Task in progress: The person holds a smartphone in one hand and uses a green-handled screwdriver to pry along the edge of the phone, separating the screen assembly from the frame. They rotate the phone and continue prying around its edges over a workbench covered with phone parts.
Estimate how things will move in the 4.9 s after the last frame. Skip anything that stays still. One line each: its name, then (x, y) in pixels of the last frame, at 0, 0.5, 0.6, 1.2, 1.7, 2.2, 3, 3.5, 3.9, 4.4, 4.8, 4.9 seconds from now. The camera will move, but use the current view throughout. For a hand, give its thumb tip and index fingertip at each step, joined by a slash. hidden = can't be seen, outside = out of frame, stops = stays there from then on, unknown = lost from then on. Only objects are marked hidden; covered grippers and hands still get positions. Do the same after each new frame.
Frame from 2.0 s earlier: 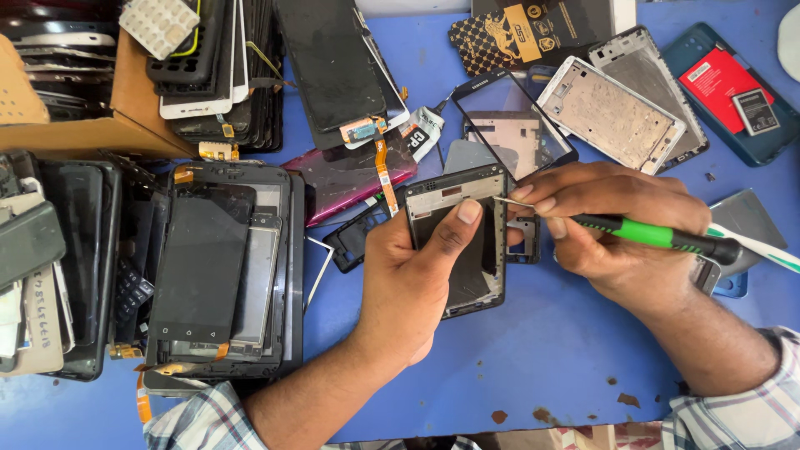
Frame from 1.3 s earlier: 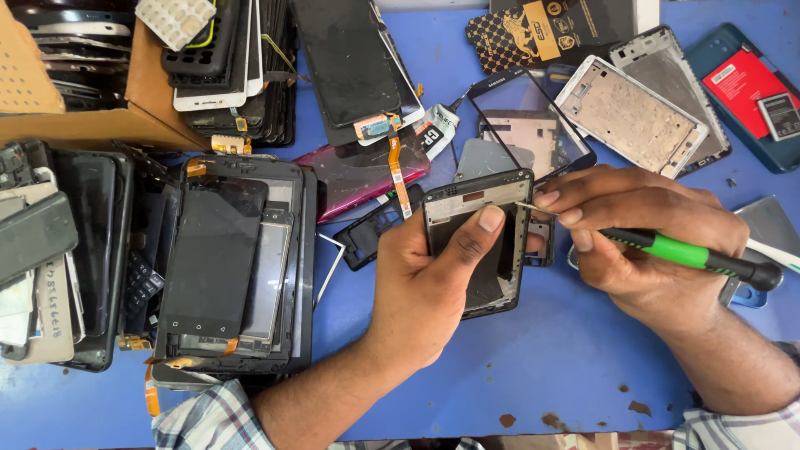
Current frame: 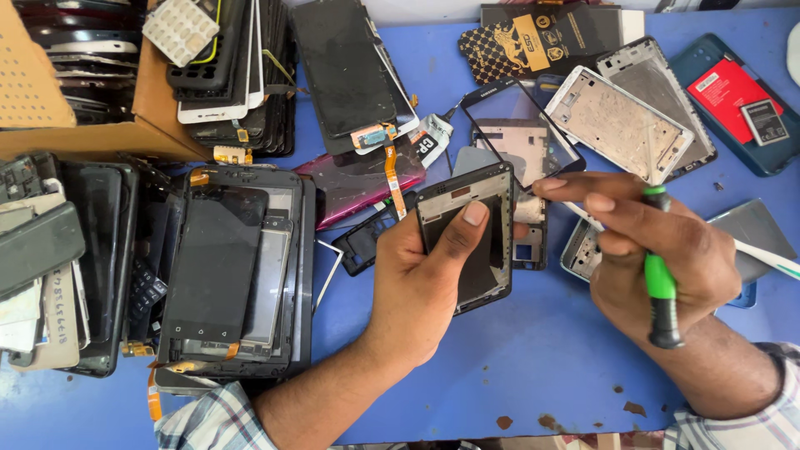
black smartphone frame: (468, 240) (496, 254) (498, 256) (524, 256) (541, 255) (510, 279) (506, 273) (501, 262) (509, 177) (486, 184) (483, 189) (479, 183)
green-handled screwdriver: (658, 244) (613, 235) (615, 236) (628, 249) (635, 246) (602, 252) (625, 253) (592, 245) (578, 228) (555, 253) (562, 267) (559, 267)
left hand: (477, 208)/(505, 197) (505, 239)/(518, 223) (512, 247)/(519, 223) (552, 300)/(526, 208) (580, 347)/(537, 209) (560, 386)/(543, 216) (565, 366)/(532, 216) (562, 333)/(520, 201) (547, 302)/(493, 173) (452, 199)/(468, 161) (464, 213)/(467, 169) (471, 216)/(466, 167)
right hand: (600, 221)/(603, 200) (518, 219)/(575, 207) (521, 218)/(580, 210) (539, 226)/(591, 223) (553, 225)/(600, 221) (526, 253)/(569, 227) (544, 246)/(580, 234) (534, 230)/(543, 218) (519, 222)/(523, 186) (493, 249)/(501, 226) (485, 267)/(501, 238) (483, 269)/(497, 242)

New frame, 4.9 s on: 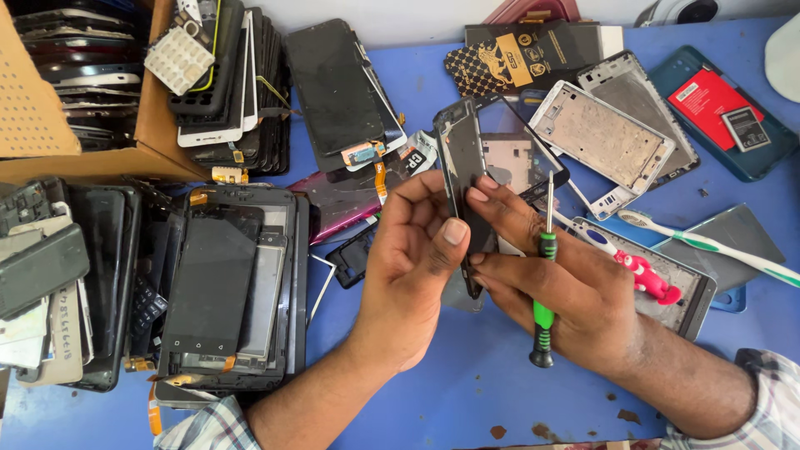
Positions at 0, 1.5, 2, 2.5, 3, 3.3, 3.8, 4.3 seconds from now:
green-handled screwdriver: (546, 275) (539, 286) (529, 286) (545, 260) (539, 273) (531, 278) (529, 275) (524, 273)
left hand: (458, 228)/(454, 179) (484, 251)/(453, 167) (481, 247)/(471, 173) (458, 235)/(457, 168) (473, 248)/(454, 167) (486, 255)/(465, 181) (485, 245)/(461, 180) (480, 242)/(451, 169)
right hand: (473, 279)/(484, 252) (484, 286)/(494, 273) (484, 289)/(493, 271) (494, 258)/(485, 235) (476, 280)/(486, 259) (482, 287)/(483, 270) (487, 285)/(485, 265) (483, 277)/(483, 258)

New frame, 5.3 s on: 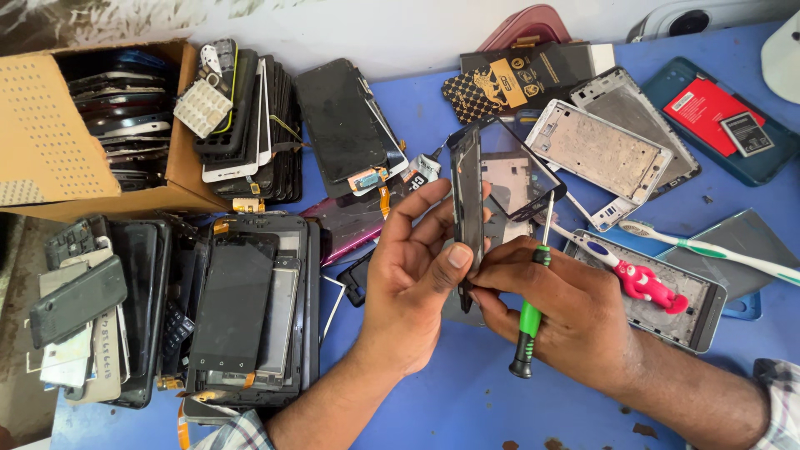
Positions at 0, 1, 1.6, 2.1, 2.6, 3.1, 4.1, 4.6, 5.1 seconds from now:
black smartphone frame: (468, 215) (484, 225) (465, 217) (473, 224) (475, 222) (469, 219) (458, 214) (465, 223) (470, 226)
green-handled screwdriver: (535, 290) (538, 290) (538, 288) (533, 292) (532, 284) (532, 284) (560, 271) (546, 274) (552, 277)
left hand: (465, 248)/(448, 185) (485, 266)/(480, 197) (464, 253)/(458, 193) (484, 265)/(467, 197) (483, 262)/(468, 197) (477, 267)/(462, 199) (461, 262)/(452, 189) (463, 276)/(463, 197) (468, 282)/(478, 202)
right hand: (475, 300)/(480, 271) (491, 294)/(499, 271) (478, 297)/(485, 263) (490, 298)/(491, 273) (486, 297)/(493, 274) (490, 286)/(498, 269) (483, 286)/(509, 264) (488, 294)/(500, 277) (494, 290)/(505, 276)

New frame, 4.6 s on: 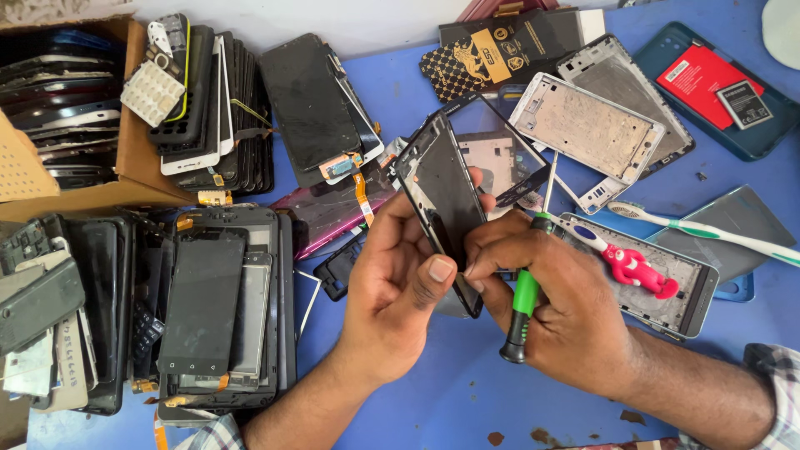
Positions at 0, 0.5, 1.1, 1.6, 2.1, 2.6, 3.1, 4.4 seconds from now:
black smartphone frame: (446, 209) (452, 212) (440, 200) (452, 204) (464, 194) (479, 195) stops
green-handled screwdriver: (532, 260) (539, 262) (541, 246) (534, 252) (537, 248) (536, 250) (534, 241) (532, 242)
left hand: (443, 267)/(444, 180) (447, 273)/(460, 186) (430, 246)/(442, 175) (447, 257)/(457, 178) (499, 289)/(497, 207) (480, 278)/(494, 231) (470, 255)/(484, 220) (484, 269)/(492, 215)
right hand: (473, 281)/(484, 264) (479, 277)/(490, 264) (470, 275)/(485, 242) (478, 273)/(486, 254) (489, 274)/(496, 261) (517, 270)/(502, 261) (514, 253)/(494, 246) (480, 258)/(487, 237)

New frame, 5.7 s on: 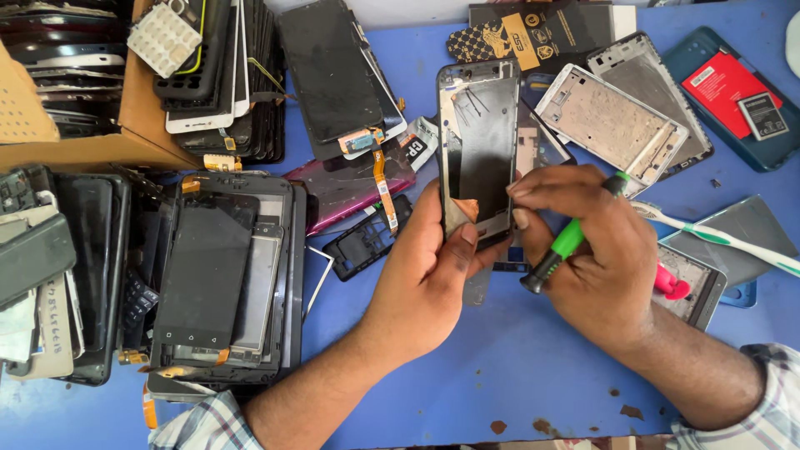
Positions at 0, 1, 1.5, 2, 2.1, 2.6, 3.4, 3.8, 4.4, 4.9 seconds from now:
black smartphone frame: (479, 155) (477, 153) (463, 147) (464, 146) (462, 148) (466, 147) (481, 159) (495, 161) (529, 172) (511, 177)
green-handled screwdriver: (585, 219) (624, 183) (621, 185) (615, 192) (614, 194) (652, 197) (710, 197) (663, 195) (588, 237) (584, 236)
left hand: (473, 232)/(483, 195) (472, 222)/(490, 182) (457, 216)/(474, 172) (457, 218)/(474, 178) (461, 215)/(477, 179) (459, 218)/(475, 174) (450, 213)/(478, 212) (446, 213)/(489, 216) (471, 231)/(513, 168) (450, 227)/(505, 180)
right hand: (518, 210)/(534, 197) (596, 181)/(586, 180) (600, 184)/(590, 189) (596, 206)/(585, 209) (602, 207)/(591, 215) (626, 198)/(617, 224) (689, 159)/(643, 205) (601, 186)/(623, 167) (490, 250)/(537, 218) (499, 231)/(540, 213)

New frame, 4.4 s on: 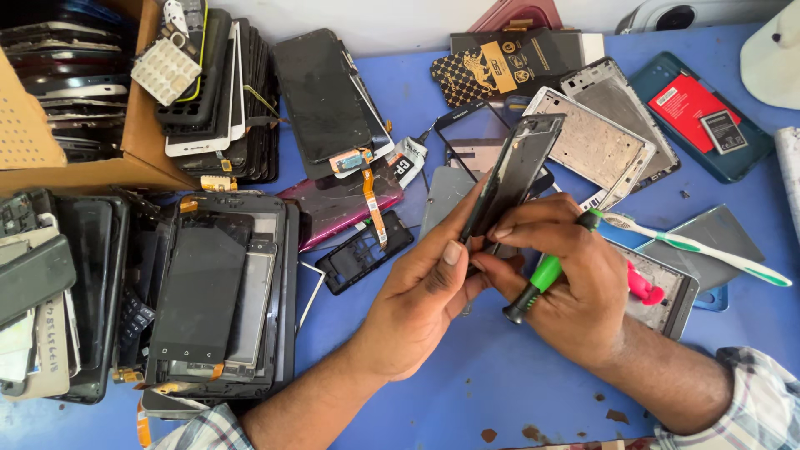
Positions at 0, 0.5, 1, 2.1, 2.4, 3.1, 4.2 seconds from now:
black smartphone frame: (508, 188) (492, 192) (482, 189) (460, 189) (476, 189) (487, 199) (475, 206)
green-handled screwdriver: (565, 247) (562, 247) (554, 251) (547, 246) (546, 248) (543, 256) (539, 248)
left hand: (454, 244)/(494, 184) (435, 240)/(487, 195) (441, 244)/(481, 201) (423, 232)/(472, 202) (443, 239)/(489, 201) (462, 236)/(479, 191) (484, 263)/(501, 215)
right hand: (475, 262)/(517, 230) (483, 244)/(520, 225) (472, 260)/(509, 231) (471, 254)/(499, 224) (469, 262)/(501, 230) (475, 267)/(501, 244) (486, 256)/(497, 243)

